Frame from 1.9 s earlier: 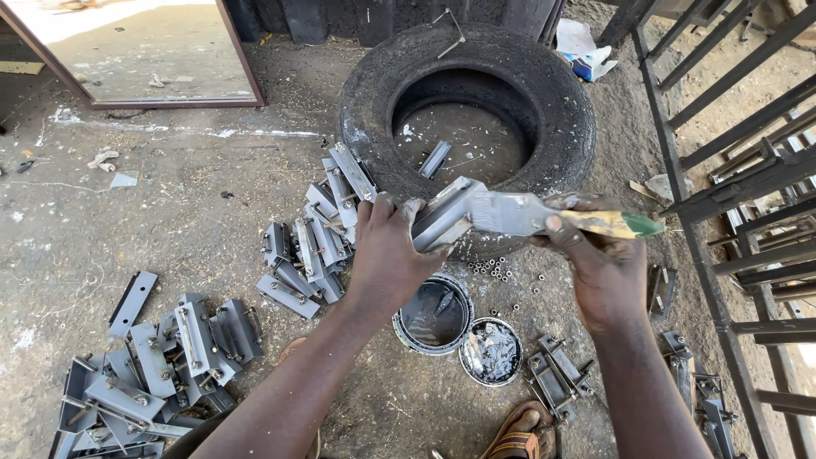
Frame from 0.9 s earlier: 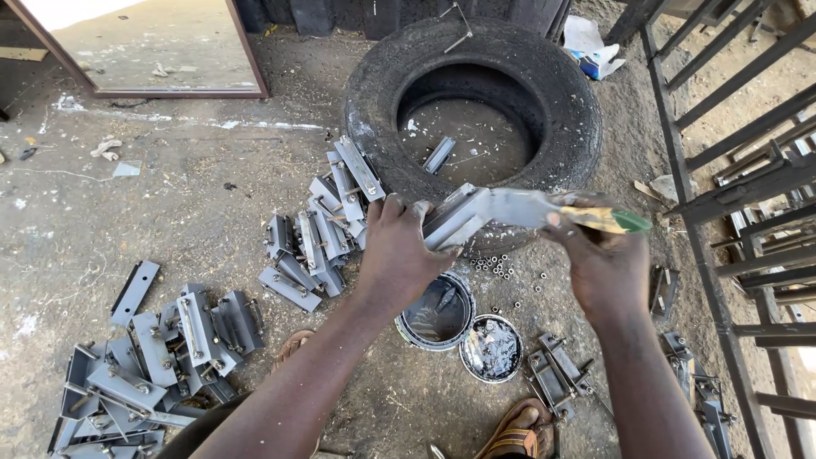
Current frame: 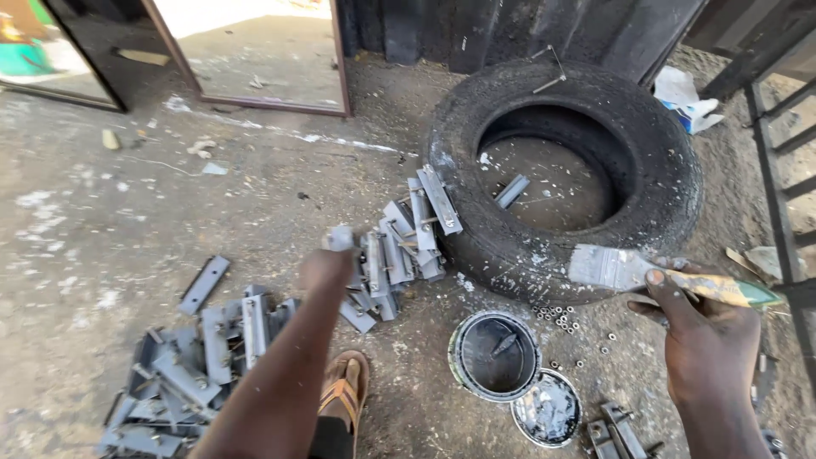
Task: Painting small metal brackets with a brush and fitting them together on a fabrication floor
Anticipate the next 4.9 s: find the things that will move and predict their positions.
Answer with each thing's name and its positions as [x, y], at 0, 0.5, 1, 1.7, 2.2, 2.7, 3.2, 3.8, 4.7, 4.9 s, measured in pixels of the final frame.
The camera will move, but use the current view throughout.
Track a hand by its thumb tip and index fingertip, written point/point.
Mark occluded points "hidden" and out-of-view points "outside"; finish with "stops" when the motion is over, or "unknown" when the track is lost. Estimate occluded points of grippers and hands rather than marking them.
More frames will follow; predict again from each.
paintbrush with green-tipped yellow handle: hidden [588, 262] outside outside outside outside outside hidden outside [645, 425]
gray painted metal bracket: [338, 245] [355, 236] [409, 228] hidden hidden hidden hidden hidden hidden hidden
unpainted metal bracket with bolts: [604, 442] [604, 442] [604, 442] [604, 442] [616, 449] [611, 431] [535, 345] [543, 271] [586, 331] [588, 336]
left hand: [354, 248]/[344, 267] [366, 240]/[350, 248] [430, 244]/[409, 234] outside [611, 458]/[582, 456] [656, 427]/[640, 433] [558, 311]/[565, 337] [570, 291]/[539, 291] [640, 296]/[622, 336] [632, 294]/[620, 340]
right hand: [651, 274]/[654, 274] [695, 306]/[687, 304] [766, 297]/[748, 305] outside outside outside [616, 359]/[605, 378] [616, 337]/[600, 305] [674, 341]/[653, 366] [609, 392]/[607, 411]

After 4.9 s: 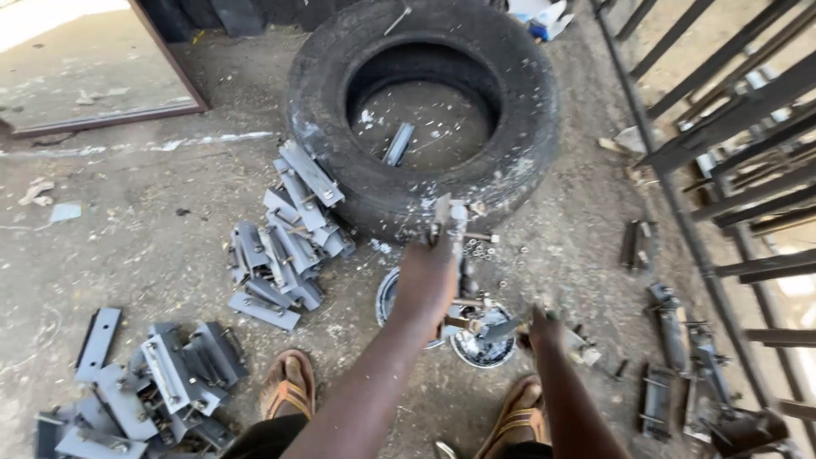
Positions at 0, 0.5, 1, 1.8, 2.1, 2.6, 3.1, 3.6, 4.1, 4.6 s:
unpainted metal bracket with bolts: [455, 265] [459, 269] [483, 287] [462, 274] [454, 271] [460, 273] [457, 275] [453, 270] stops
left hand: [463, 216]/[471, 261] [467, 214]/[447, 248] [491, 252]/[489, 284] [448, 247]/[454, 272] [451, 235]/[450, 267] [466, 226]/[463, 268] [462, 229]/[478, 267] [456, 231]/[458, 264] [451, 226]/[459, 260] [460, 223]/[470, 256]
right hand: [522, 301]/[527, 317] [535, 257]/[537, 260] [528, 254]/[522, 280] [507, 235]/[503, 248] [508, 226]/[494, 239] [498, 235]/[491, 245] [509, 238]/[485, 229] [508, 235]/[480, 231] [495, 244]/[471, 226] [505, 229]/[483, 227]

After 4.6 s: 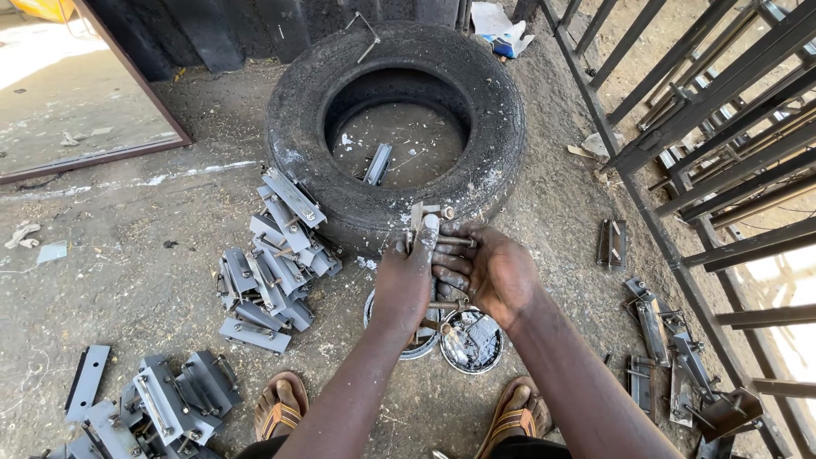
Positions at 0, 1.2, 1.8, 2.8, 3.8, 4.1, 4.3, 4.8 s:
unpainted metal bracket with bolts: [427, 268] [391, 255] [387, 255] [383, 250] [389, 252] [392, 251] [386, 251] [385, 251]
left hand: [430, 226]/[443, 256] [363, 233]/[386, 246] [368, 224]/[395, 240] [361, 213]/[394, 236] [369, 214]/[398, 237] [370, 221]/[394, 235] [361, 209]/[395, 231] [379, 198]/[395, 233]
right hand: [473, 230]/[454, 230] [440, 275]/[420, 266] [455, 280]/[432, 277] [433, 270]/[421, 251] [435, 257]/[418, 252] [440, 256]/[427, 251] [440, 262]/[423, 255] [444, 253]/[429, 253]

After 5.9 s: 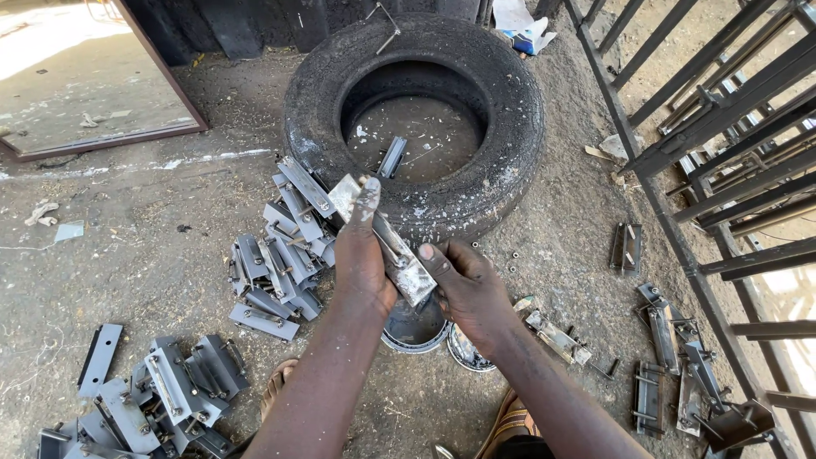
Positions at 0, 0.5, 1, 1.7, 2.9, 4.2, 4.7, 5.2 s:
unpainted metal bracket with bolts: [383, 241] [371, 246] [379, 248] [376, 248] [383, 246] [462, 244] stops
left hand: [378, 181]/[390, 210] [362, 194]/[375, 210] [372, 204]/[379, 224] [361, 204]/[375, 223] [367, 210]/[385, 228] [497, 253]/[454, 229] [493, 240]/[461, 231] [488, 239]/[462, 231]
right hand: [425, 251]/[422, 264] [429, 256]/[428, 242] [419, 249]/[411, 244] [423, 260]/[412, 254] [419, 256]/[414, 252] [486, 206]/[478, 224] [486, 211]/[469, 209] [492, 209]/[470, 208]

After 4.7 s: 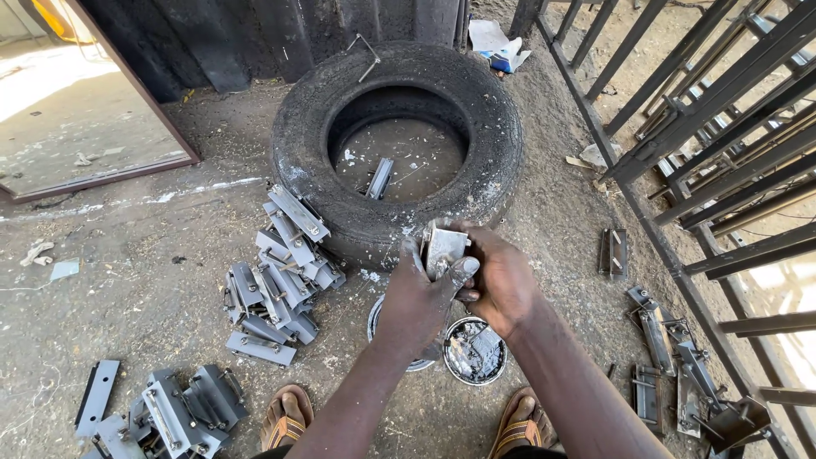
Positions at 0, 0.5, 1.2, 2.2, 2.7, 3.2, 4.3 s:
left hand: [470, 256]/[442, 249] [466, 256]/[442, 249] [473, 259]/[447, 246] [476, 255]/[451, 246] [471, 261]/[442, 256] [467, 260]/[433, 260] [477, 262]/[439, 266]

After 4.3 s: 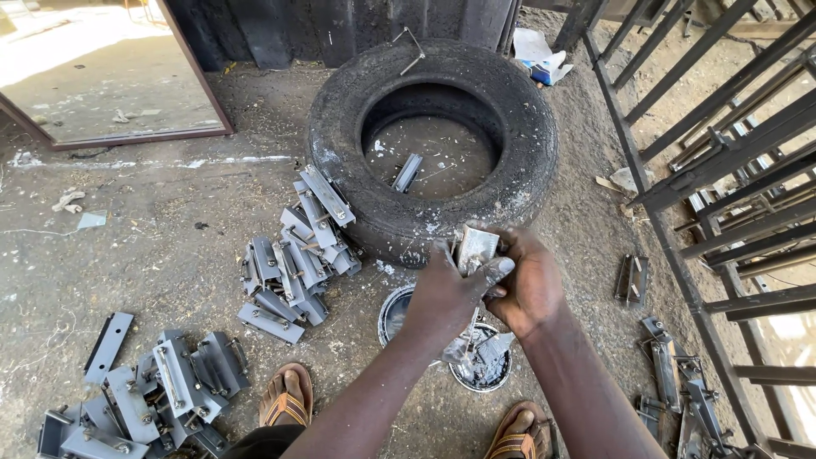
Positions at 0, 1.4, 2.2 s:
unpainted metal bracket with bolts: [474, 261] [434, 267] [453, 253]
left hand: [515, 264]/[470, 263] [436, 232]/[424, 240] [437, 263]/[451, 250]
right hand: [499, 226]/[482, 225] [442, 273]/[456, 284] [456, 276]/[459, 300]

